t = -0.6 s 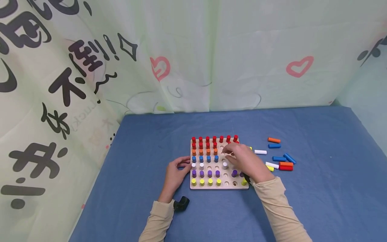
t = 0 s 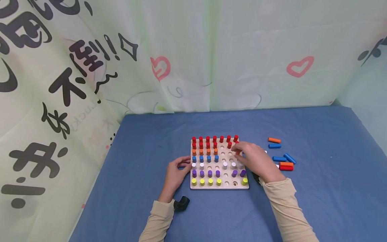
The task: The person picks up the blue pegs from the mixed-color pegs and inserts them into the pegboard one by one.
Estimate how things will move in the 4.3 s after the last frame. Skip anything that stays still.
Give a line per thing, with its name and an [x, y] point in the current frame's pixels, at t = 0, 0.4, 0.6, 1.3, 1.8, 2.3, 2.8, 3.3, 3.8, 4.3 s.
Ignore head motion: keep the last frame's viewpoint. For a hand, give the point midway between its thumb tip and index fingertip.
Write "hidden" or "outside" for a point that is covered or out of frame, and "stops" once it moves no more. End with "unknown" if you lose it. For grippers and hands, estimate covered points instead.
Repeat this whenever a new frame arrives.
right hand: [237, 154] [241, 154] [244, 154] [252, 153] [258, 153] [263, 155] [266, 156] [270, 158] [273, 159] [278, 160]

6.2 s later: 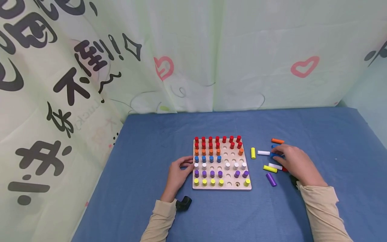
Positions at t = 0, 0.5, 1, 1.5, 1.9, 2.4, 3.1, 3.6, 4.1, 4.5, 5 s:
blue peg: [276, 155] [271, 152] [264, 149] [259, 148] [253, 148] [248, 149] [241, 150] [237, 151] [232, 153] [230, 155] [228, 156]
right hand: [275, 156] [270, 153] [266, 151] [261, 150] [254, 150] [250, 150] [242, 152] [239, 152] [235, 153] [233, 155] [231, 157]

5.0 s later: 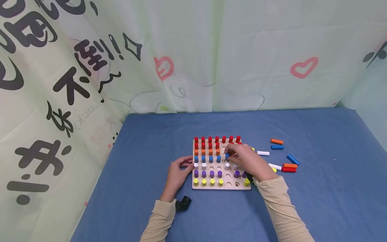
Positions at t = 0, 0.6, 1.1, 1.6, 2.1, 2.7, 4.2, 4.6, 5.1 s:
right hand: [230, 157] [229, 158] [230, 159] [232, 157] [239, 155] [248, 154] [264, 150] [268, 150] [272, 150]

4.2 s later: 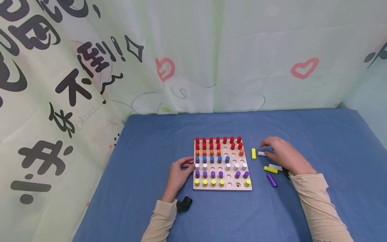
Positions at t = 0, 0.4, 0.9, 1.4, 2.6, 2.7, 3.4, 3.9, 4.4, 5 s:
blue peg: [277, 148] [277, 148] [277, 148] [277, 148] [278, 149] [278, 149] [275, 148] [272, 147] [267, 147] [263, 147]
right hand: [266, 151] [269, 150] [273, 151] [276, 150] [280, 151] [280, 151] [276, 149] [273, 148] [269, 148] [263, 150]

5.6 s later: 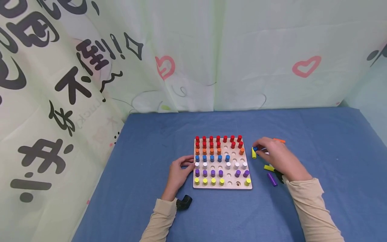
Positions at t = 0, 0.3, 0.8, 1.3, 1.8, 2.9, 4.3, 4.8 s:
blue peg: [256, 149] [253, 149] [248, 150] [243, 150] [237, 152] [234, 157] stops
right hand: [258, 150] [255, 151] [250, 151] [245, 152] [240, 153] [237, 157] [245, 158] [254, 154]

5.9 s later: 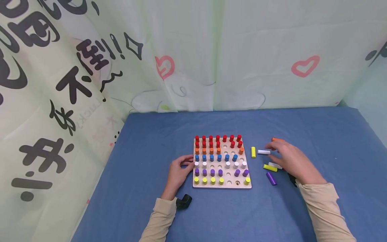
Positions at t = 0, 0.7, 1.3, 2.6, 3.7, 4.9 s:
blue peg: hidden hidden hidden [290, 155] [273, 152] [259, 153]
right hand: [270, 153] [281, 154] [285, 155] [290, 157] [273, 152] [259, 152]

